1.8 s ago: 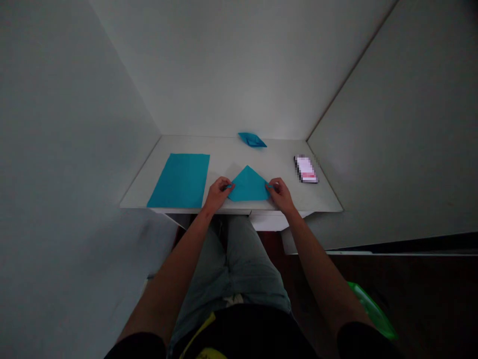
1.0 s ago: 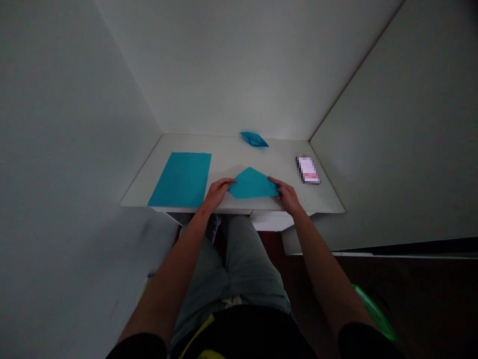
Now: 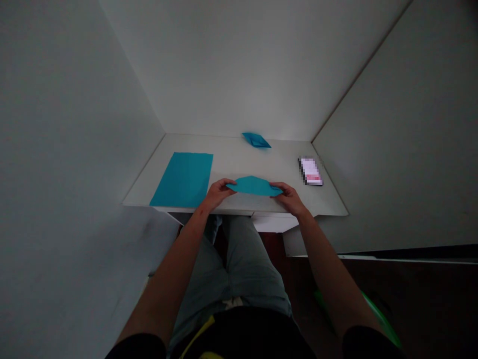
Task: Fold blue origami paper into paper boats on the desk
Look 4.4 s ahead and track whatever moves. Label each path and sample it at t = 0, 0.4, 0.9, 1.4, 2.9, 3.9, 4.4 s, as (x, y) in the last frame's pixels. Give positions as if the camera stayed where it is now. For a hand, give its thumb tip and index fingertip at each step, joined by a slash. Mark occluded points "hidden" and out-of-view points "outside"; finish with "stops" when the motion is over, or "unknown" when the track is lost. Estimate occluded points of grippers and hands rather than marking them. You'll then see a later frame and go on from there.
right hand: (271, 196)/(269, 186) (267, 194)/(269, 193) (270, 189)/(271, 195) (274, 186)/(279, 183) (273, 187)/(273, 181) (274, 188)/(271, 184) (268, 192)/(269, 187)

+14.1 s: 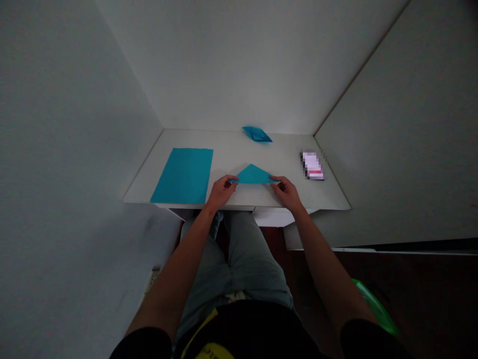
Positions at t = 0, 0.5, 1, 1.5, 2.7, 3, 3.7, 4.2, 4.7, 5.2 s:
partly folded blue origami paper: (252, 176) (255, 175) (257, 176) (256, 175) (253, 181) (251, 178) (252, 179) (253, 183) (252, 186) (249, 186)
right hand: (271, 184)/(269, 179) (276, 181)/(273, 176) (275, 182)/(275, 174) (274, 182)/(274, 175) (266, 182)/(267, 180) (265, 178)/(265, 174) (260, 184)/(266, 172) (257, 186)/(267, 168) (263, 181)/(257, 174) (256, 188)/(254, 174)

